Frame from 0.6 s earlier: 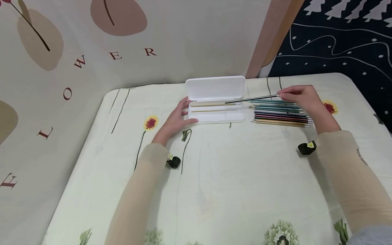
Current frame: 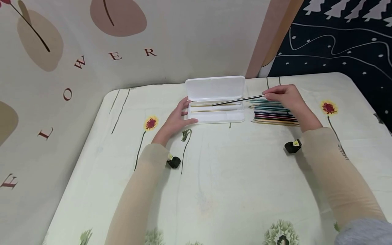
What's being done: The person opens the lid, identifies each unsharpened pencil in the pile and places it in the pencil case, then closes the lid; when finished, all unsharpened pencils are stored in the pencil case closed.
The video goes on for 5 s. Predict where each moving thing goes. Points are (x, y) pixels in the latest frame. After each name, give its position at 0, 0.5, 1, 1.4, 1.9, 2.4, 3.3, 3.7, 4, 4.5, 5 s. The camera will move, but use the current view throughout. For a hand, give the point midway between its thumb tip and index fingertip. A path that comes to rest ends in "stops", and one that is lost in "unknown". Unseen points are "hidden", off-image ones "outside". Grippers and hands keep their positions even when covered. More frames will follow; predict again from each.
black and silver striped pencil: (238, 101) (229, 102) (223, 104) (220, 106) (217, 107) stops
right hand: (259, 93) (249, 94) (242, 96) (239, 98) (238, 98) (237, 100) (268, 95) (289, 99) (299, 103) (303, 108) (302, 114)

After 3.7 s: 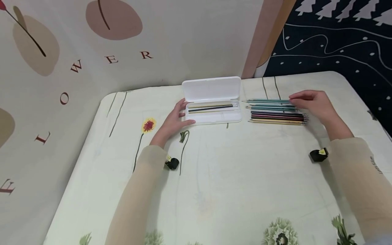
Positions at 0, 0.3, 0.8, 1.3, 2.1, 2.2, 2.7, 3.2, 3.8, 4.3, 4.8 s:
dark blue pencil: (279, 113) (279, 113) (279, 113) (279, 113) (279, 113) (279, 113) (280, 108) (277, 103) (266, 102) (255, 102) (241, 104)
right hand: (284, 98) (294, 101) (298, 107) (297, 113) (297, 111) (297, 109) (302, 102) (300, 97) (287, 96) (276, 94) (261, 95)

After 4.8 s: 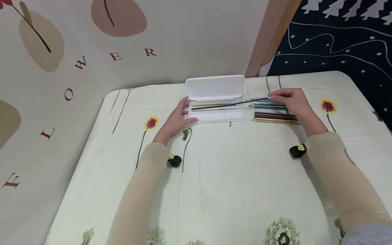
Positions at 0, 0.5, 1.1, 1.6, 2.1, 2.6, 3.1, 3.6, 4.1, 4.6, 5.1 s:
dark blue pencil: (244, 103) (233, 103) (217, 107) stops
right hand: (264, 94) (252, 95) (236, 98) (245, 96) (278, 94) (298, 102) unknown

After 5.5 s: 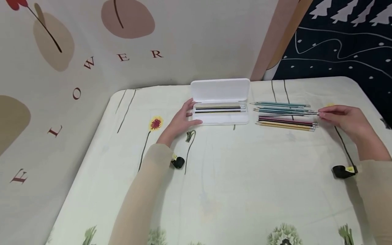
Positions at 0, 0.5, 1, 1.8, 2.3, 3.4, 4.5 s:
black and silver striped pencil: (290, 114) (287, 108) (279, 104) (263, 101) (250, 99) (225, 107) (221, 110)
right hand: (312, 111) (312, 106) (304, 100) (285, 95) (272, 93) (245, 100) (264, 98)

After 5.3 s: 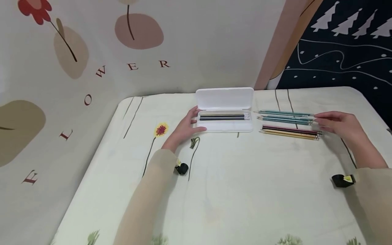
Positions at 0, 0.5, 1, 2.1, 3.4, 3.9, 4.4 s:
red striped pencil: (292, 129) (292, 129) (292, 129) hidden (292, 117) (286, 113) (274, 110)

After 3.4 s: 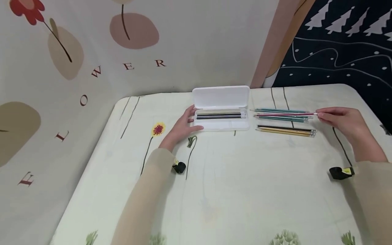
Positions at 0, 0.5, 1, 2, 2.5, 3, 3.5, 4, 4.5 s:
red striped pencil: (286, 114) (280, 111) (270, 108) (246, 109) (234, 111) (229, 114) (225, 115) (221, 119) (221, 119)
right hand: (311, 111) (304, 107) (292, 104) (265, 103) (256, 104) (247, 106) (241, 109) (242, 110) (248, 108)

